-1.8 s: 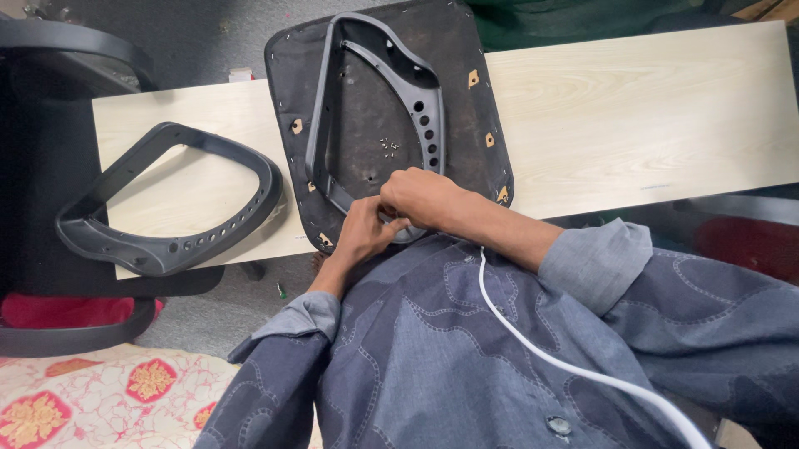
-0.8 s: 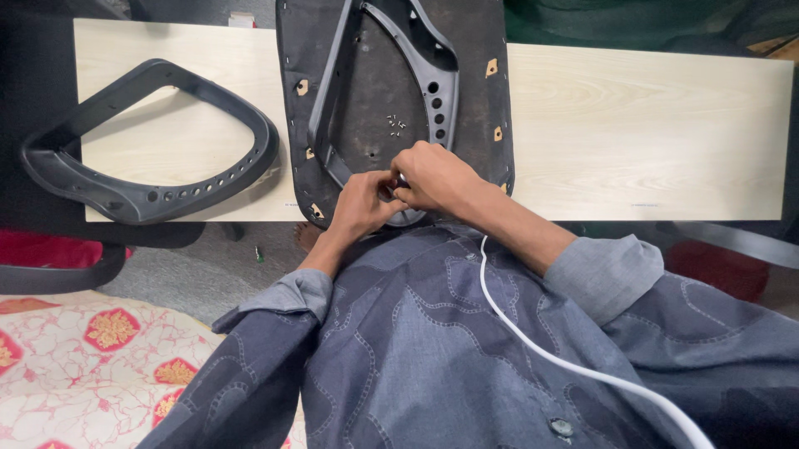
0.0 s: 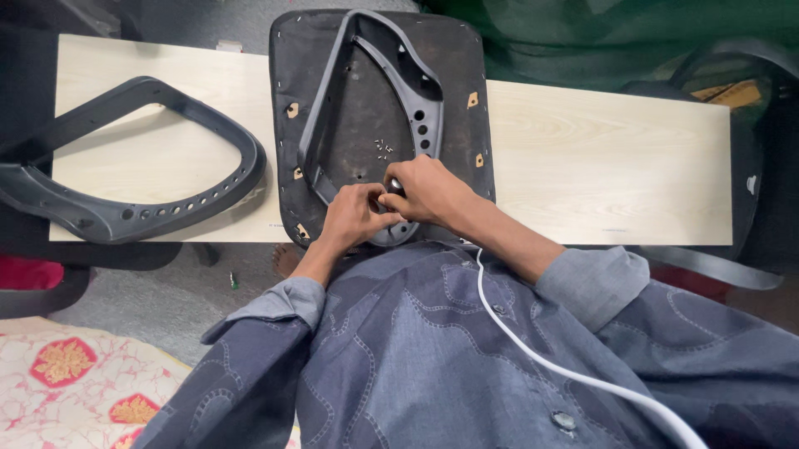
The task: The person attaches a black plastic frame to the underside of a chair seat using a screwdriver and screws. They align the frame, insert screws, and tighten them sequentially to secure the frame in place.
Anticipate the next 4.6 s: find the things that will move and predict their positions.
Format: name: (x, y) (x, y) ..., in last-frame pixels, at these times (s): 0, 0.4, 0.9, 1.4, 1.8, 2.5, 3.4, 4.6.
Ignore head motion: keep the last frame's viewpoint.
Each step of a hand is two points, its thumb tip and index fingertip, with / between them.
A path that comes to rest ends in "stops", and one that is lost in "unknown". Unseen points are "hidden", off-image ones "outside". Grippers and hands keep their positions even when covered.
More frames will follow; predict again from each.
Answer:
left hand: (402, 218)/(387, 202) (402, 218)/(389, 207) (395, 217)/(387, 197) (393, 216)/(384, 198) (395, 212)/(384, 195) (392, 207)/(380, 178) (400, 217)/(385, 195) (389, 249)/(390, 225)
right hand: (389, 199)/(392, 187) (396, 208)/(386, 194) (390, 202)/(385, 188) (384, 207)/(385, 188) (385, 201)/(378, 184) (381, 189)/(374, 173) (381, 192)/(388, 184) (404, 207)/(394, 196)

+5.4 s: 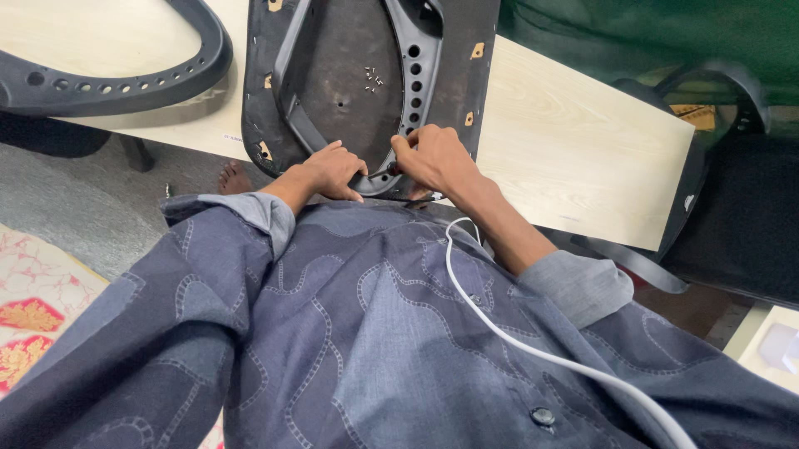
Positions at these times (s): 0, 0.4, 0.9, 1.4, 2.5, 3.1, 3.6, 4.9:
red and black screwdriver: (393, 168) (395, 165) (397, 168) (394, 172) (399, 161) (426, 158) (430, 162) (434, 161)
left hand: (358, 204)/(363, 175) (360, 203)/(364, 175) (361, 202)/(365, 172) (362, 203)/(366, 173) (360, 201)/(365, 167) (365, 180)/(365, 175) (364, 179)/(360, 172) (367, 139)/(351, 142)
right hand: (400, 142)/(409, 157) (401, 173)/(389, 154) (403, 168)/(403, 154) (399, 161)/(407, 161) (399, 170)/(396, 149) (431, 163)/(427, 144) (435, 168)/(432, 148) (440, 168)/(439, 146)

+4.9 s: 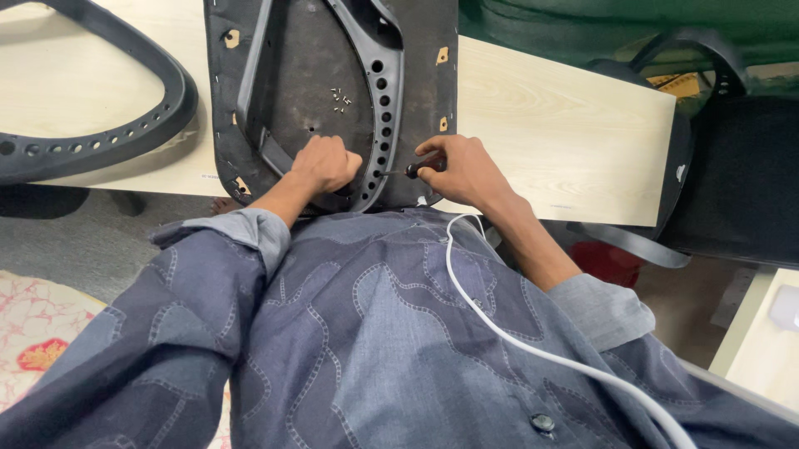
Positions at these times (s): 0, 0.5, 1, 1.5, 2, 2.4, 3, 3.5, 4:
black plastic armrest frame: (380, 75) (380, 75) (380, 75) (380, 75) (389, 73) (387, 70) (397, 72) (464, 96) (476, 107)
red and black screwdriver: (418, 167) (418, 165) (418, 169) (415, 163) (412, 172) (409, 169) (421, 150) (446, 142) (457, 148)
small metal screw: hidden (324, 117) (339, 101) hidden hidden hidden hidden hidden hidden
left hand: (351, 153)/(336, 158) (323, 115)/(317, 123) (340, 103)/(331, 96) (310, 148)/(307, 165) (315, 177)/(311, 198) (319, 189)/(321, 192) (323, 182)/(320, 156) (365, 187)/(367, 165) (389, 171)/(396, 153)
right hand: (424, 173)/(420, 151) (425, 171)/(420, 151) (424, 175)/(420, 157) (422, 170)/(416, 152) (419, 181)/(407, 165) (419, 177)/(420, 148) (430, 160)/(430, 138) (454, 153)/(454, 135) (464, 159)/(465, 142)

